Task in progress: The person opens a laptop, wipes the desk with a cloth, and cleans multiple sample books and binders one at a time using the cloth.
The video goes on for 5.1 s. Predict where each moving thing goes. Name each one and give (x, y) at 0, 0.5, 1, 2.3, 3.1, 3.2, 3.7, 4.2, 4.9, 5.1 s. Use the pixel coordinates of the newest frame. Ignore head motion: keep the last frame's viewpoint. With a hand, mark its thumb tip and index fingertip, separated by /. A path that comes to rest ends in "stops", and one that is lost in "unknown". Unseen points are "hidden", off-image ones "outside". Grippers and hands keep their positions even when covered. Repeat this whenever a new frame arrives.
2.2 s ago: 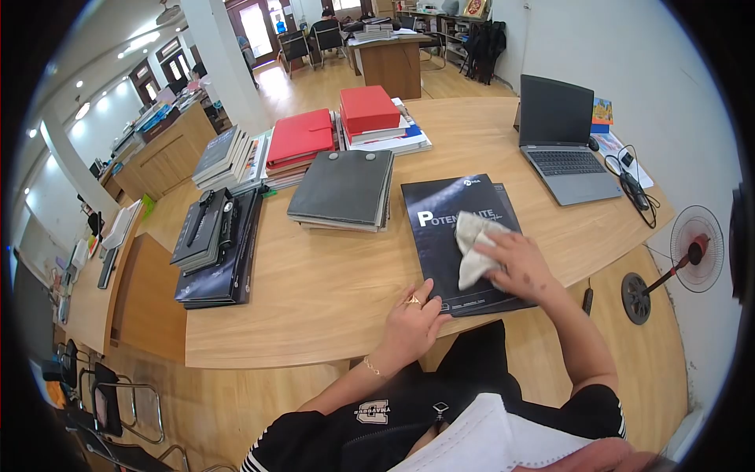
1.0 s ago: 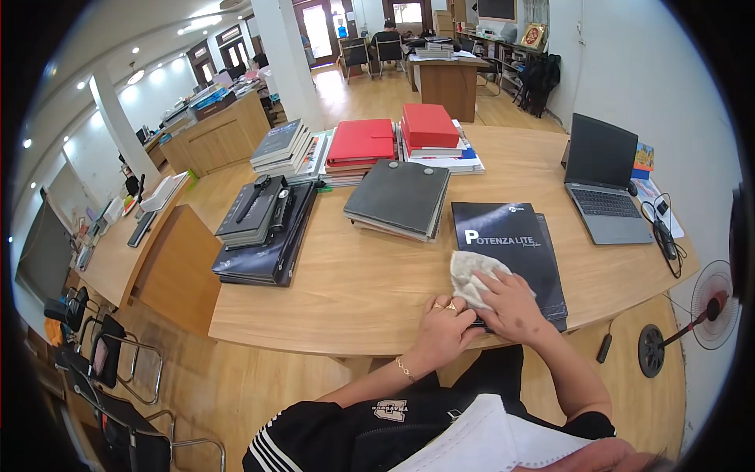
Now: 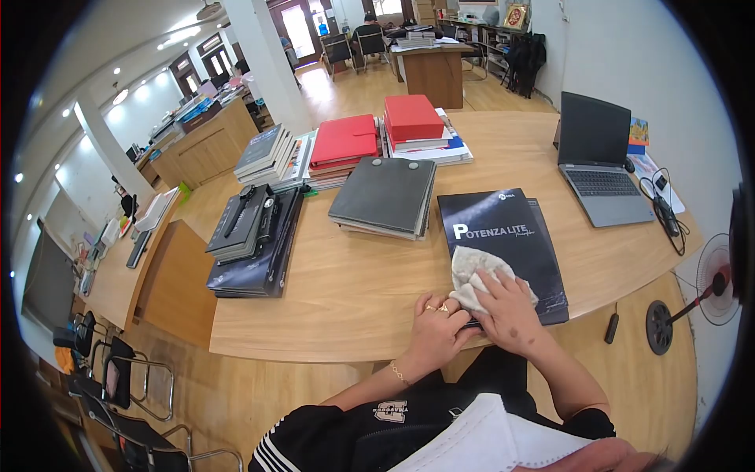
off-white cleaning cloth: (477, 273) (529, 248) (485, 258) (552, 209) (554, 211) (556, 210) (551, 216) (551, 214) (527, 238) (517, 247)
black Potenza Lite sample book: (492, 253) (492, 253) (492, 253) (517, 260) (525, 259) (521, 257) (427, 199) (419, 192) (548, 266) (583, 256)
left hand: (477, 331)/(469, 318) (476, 331)/(466, 315) (476, 329)/(464, 315) (481, 324)/(468, 286) (490, 290)/(492, 269) (479, 289)/(481, 268) (367, 259)/(366, 240) (366, 275)/(349, 248) (471, 271)/(493, 261) (510, 256)/(502, 213)
right hand: (478, 315)/(476, 290) (534, 276)/(534, 251) (487, 300)/(479, 272) (557, 221)/(557, 203) (559, 220)/(560, 204) (560, 218)/(561, 203) (562, 218)/(563, 203) (559, 221)/(562, 204) (616, 289)/(601, 275) (633, 305)/(624, 288)

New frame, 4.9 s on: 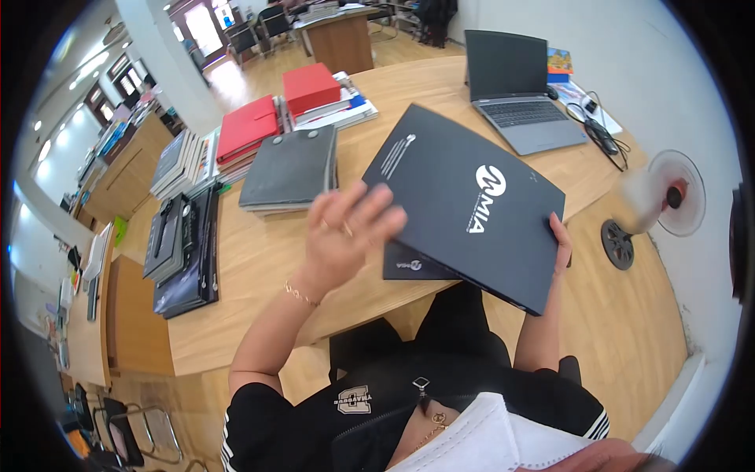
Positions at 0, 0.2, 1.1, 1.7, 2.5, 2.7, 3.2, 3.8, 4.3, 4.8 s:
off-white cleaning cloth: (440, 179) (429, 190) (413, 177) (489, 256) (513, 214) (489, 204) (460, 191) (469, 258) (397, 187) (475, 249)
black Potenza Lite sample book: (470, 203) (509, 186) (470, 219) (456, 219) (453, 221) (456, 226) (458, 226) (452, 220) (448, 220) (441, 213)
left hand: (377, 225)/(395, 209) (424, 200)/(406, 159) (410, 167)/(410, 147) (498, 279)/(509, 251) (526, 221)/(532, 207) (502, 205)/(508, 188) (477, 192)/(477, 174) (478, 280)/(496, 257) (405, 177)/(403, 163) (495, 271)/(508, 245)
right hand: (554, 213)/(533, 202) (578, 226)/(564, 211) (521, 235)/(505, 227) (524, 231)/(496, 227) (503, 243)/(494, 230) (502, 247)/(494, 230) (528, 225)/(499, 218) (540, 228)/(501, 213) (517, 227)/(492, 222) (524, 229)/(491, 224)

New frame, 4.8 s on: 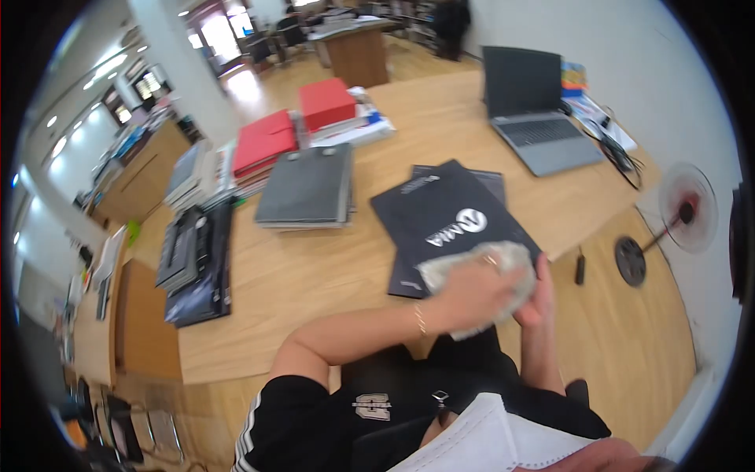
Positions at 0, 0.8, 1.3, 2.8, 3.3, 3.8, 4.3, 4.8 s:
off-white cleaning cloth: (490, 274) (448, 187) (496, 258) (421, 263) (419, 258) (412, 260) (417, 247) (410, 239)
black Potenza Lite sample book: (457, 236) (458, 233) (456, 229) (533, 205) (294, 114) (298, 199) stops
left hand: (508, 296)/(522, 271) (464, 183)/(462, 171) (517, 278)/(526, 257) (452, 241)/(448, 194) (247, 172)/(238, 163) (260, 207)/(255, 202) (364, 250)/(363, 232) (418, 302)/(423, 283)
right hand: (539, 253)/(506, 248) (532, 251)/(506, 243) (551, 250)/(517, 240) (610, 267)/(591, 249) (507, 241)/(488, 213) (428, 279)/(431, 234) (416, 284)/(400, 248) (429, 262)/(409, 244)

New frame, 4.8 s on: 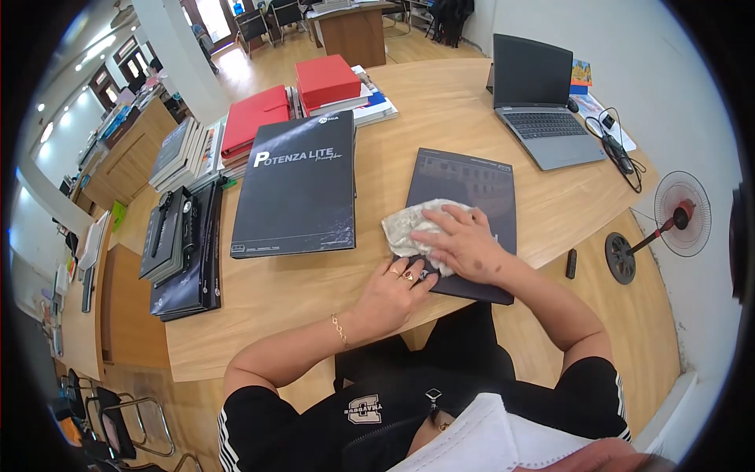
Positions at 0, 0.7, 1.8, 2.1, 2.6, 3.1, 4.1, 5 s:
off-white cleaning cloth: (419, 230) (423, 174) (458, 168) (427, 235) (399, 219) (421, 151) (425, 221) (459, 211)
left hand: (426, 298)/(432, 277) (432, 295)/(434, 278) (429, 295)/(435, 276) (428, 292)/(425, 239) (422, 286)/(414, 234) (417, 273)/(410, 249) (412, 266)/(411, 255) (411, 269)/(405, 252)
right hand: (437, 255)/(417, 235) (429, 191)/(420, 174) (466, 194)/(457, 172) (443, 273)/(422, 246) (426, 240)/(406, 212) (435, 164)/(428, 142) (450, 245)/(435, 216) (473, 245)/(466, 216)

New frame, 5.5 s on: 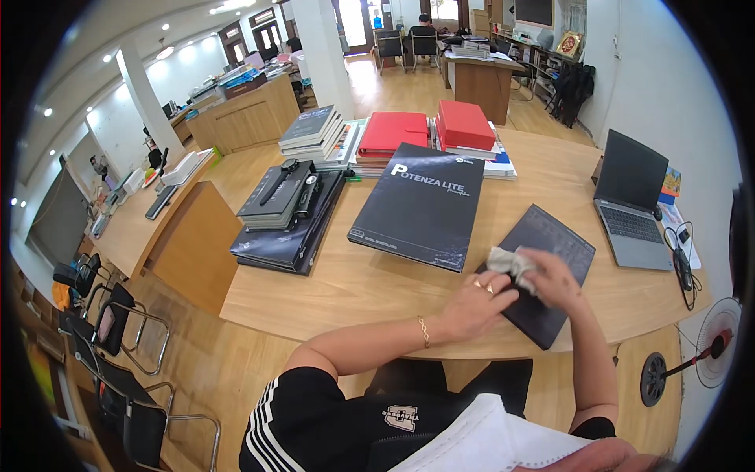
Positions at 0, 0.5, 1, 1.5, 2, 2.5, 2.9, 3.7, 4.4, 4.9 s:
off-white cleaning cloth: (510, 264) (525, 212) (493, 242) (506, 308) (520, 302) (514, 299) (514, 295) (494, 271) (546, 254) (573, 356)
dark purple-grey Potenza sample book: (540, 271) (540, 271) (540, 271) (540, 271) (537, 276) (549, 305) (549, 321) (590, 306) (557, 316) (557, 306)
left hand: (499, 320)/(514, 292) (499, 315)/(507, 299) (497, 310)/(508, 305) (505, 325)/(521, 286) (508, 328)/(517, 292) (495, 316)/(508, 292) (497, 310)/(505, 292) (481, 274)/(484, 254) (532, 267)/(545, 241) (569, 388)/(579, 371)
right hand: (525, 277)/(521, 251) (523, 226)/(530, 205) (497, 268)/(495, 237) (507, 314)/(497, 297) (558, 244)/(570, 225) (591, 307)/(602, 288) (587, 364)/(607, 330) (671, 316)/(665, 319) (607, 338)/(602, 328) (606, 337)/(600, 330)

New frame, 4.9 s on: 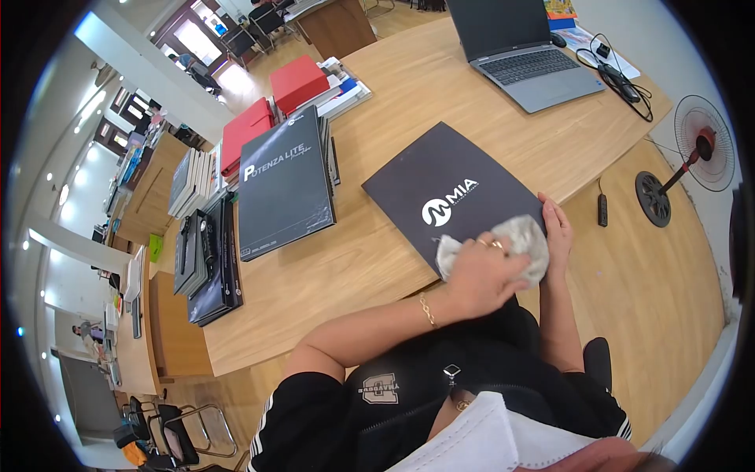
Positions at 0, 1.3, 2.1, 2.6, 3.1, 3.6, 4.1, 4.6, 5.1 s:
off-white cleaning cloth: (507, 247) (509, 188) (484, 216) (420, 127) (515, 191) (511, 206) (497, 224) (446, 253) (384, 148)
dark purple-grey Potenza sample book: (455, 203) (448, 195) (453, 191) (455, 195) (446, 188) (449, 187) (455, 180) (447, 188) (445, 192)
left hand: (522, 284)/(525, 260) (527, 205)/(524, 177) (501, 237)/(505, 208) (444, 120)/(433, 110) (527, 215)/(534, 194) (529, 233)/(538, 211) (509, 256)/(522, 231) (450, 279)/(460, 249) (404, 138)/(392, 128)
right hand: (548, 201)/(540, 195) (545, 209)/(547, 192) (545, 207)/(529, 199) (539, 203)/(525, 198) (556, 211)/(539, 201) (576, 217)/(537, 201) (549, 203)/(545, 190) (524, 207)/(522, 194) (516, 213)/(516, 196)

